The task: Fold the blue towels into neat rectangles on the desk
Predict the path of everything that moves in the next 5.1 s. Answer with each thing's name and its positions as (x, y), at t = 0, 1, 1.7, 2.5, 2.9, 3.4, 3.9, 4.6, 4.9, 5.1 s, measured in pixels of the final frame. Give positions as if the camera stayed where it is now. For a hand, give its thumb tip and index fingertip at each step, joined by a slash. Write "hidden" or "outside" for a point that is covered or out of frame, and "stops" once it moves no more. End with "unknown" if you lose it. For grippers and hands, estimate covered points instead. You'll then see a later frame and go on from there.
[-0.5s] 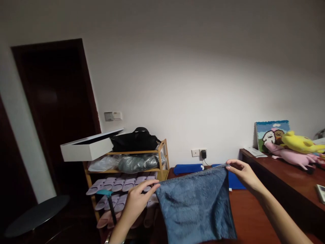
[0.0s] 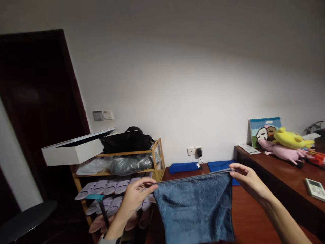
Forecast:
light blue square towel: (197, 209) (196, 209) (197, 219) (192, 214) stops
left hand: (158, 186)/(155, 184) (179, 190)/(180, 188) (177, 226)/(179, 228) (180, 223)/(180, 211) (179, 216)/(180, 206) (184, 193)/(183, 187) (198, 194)/(199, 187) (179, 192)/(178, 187) (184, 189)/(182, 184) (200, 191)/(200, 186)
right hand: (230, 172)/(229, 168) (209, 197)/(207, 194) (219, 209)/(214, 202) (205, 190)/(202, 186) (206, 190)/(207, 184) (207, 192)/(207, 185) (204, 193)/(206, 186) (206, 192)/(209, 185) stops

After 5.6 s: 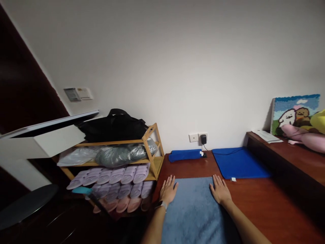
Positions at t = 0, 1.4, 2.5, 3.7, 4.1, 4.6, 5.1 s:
left hand: (177, 183)/(174, 176) (181, 182)/(177, 175) (177, 213)/(173, 199) (183, 242)/(184, 222) outside/(175, 226) outside/(211, 223) outside
right hand: (210, 184)/(213, 176) (211, 183)/(213, 175) (215, 193)/(215, 183) (219, 215)/(219, 200) (224, 233)/(224, 216) (224, 237)/(224, 219) (225, 238)/(224, 219)

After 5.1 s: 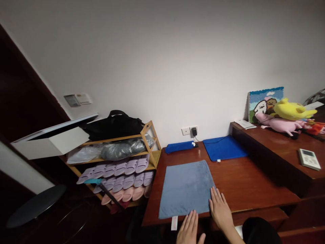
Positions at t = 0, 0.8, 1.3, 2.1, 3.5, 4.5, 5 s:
left hand: (200, 231)/(199, 210) (170, 223)/(170, 207) (192, 201)/(189, 188) (167, 210)/(165, 200) (172, 200)/(166, 191) (172, 185)/(167, 178) (172, 186)/(168, 178)
right hand: (209, 200)/(210, 189) (210, 201)/(210, 190) (209, 200)/(210, 190) (208, 192)/(209, 182) (204, 180)/(206, 173) (205, 181)/(206, 173) (202, 168)/(203, 162)

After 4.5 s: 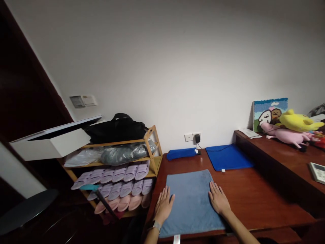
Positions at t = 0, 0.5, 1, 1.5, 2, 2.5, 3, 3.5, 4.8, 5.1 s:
light blue square towel: (190, 201) (190, 201) (190, 201) (190, 201) (190, 201) (190, 201) (190, 201) (190, 201) hidden (190, 207)
left hand: (174, 195)/(169, 187) (174, 196)/(170, 187) (182, 187)/(179, 180) (183, 180)/(180, 175) (174, 183)/(171, 176) (174, 182)/(171, 176) (199, 181)/(197, 174) (170, 189)/(167, 182) unknown
right hand: (209, 192)/(210, 184) (206, 178)/(207, 171) stops

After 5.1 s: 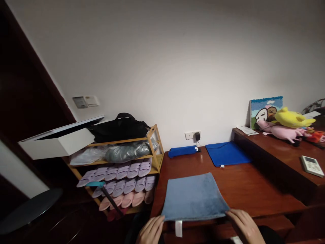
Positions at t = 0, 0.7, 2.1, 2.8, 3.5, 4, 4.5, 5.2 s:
light blue square towel: (192, 199) (197, 200) (193, 192) (194, 195) stops
left hand: (157, 228)/(167, 220) (164, 170)/(166, 170) (207, 176)/(206, 169) (178, 178)/(175, 173) (195, 176)/(191, 170) (177, 178)/(175, 172) (195, 179)/(194, 171) (172, 197)/(169, 189)
right hand: (234, 224)/(224, 213) (221, 166)/(215, 162) (208, 175)/(208, 169) (207, 174)/(207, 167) (207, 174)/(208, 167) (207, 174)/(208, 168) (210, 179)/(210, 172) (210, 179)/(211, 172)

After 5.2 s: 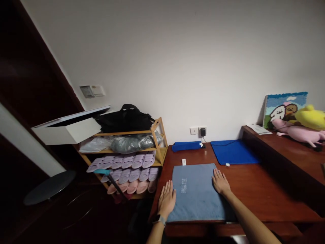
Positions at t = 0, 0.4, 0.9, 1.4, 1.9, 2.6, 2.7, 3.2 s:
left hand: (174, 191)/(172, 182) (174, 189)/(173, 179) (214, 206)/(209, 192) (172, 210)/(169, 197) (224, 202)/(221, 189) (178, 192)/(176, 184) (177, 193)/(175, 184) (222, 185)/(218, 176)
right hand: (214, 177)/(215, 170) (219, 196)/(219, 186) (220, 196)/(219, 186) (221, 198)/(220, 187) (221, 207)/(219, 195) (218, 190)/(217, 181) (216, 184)/(216, 176) (217, 187)/(214, 177)

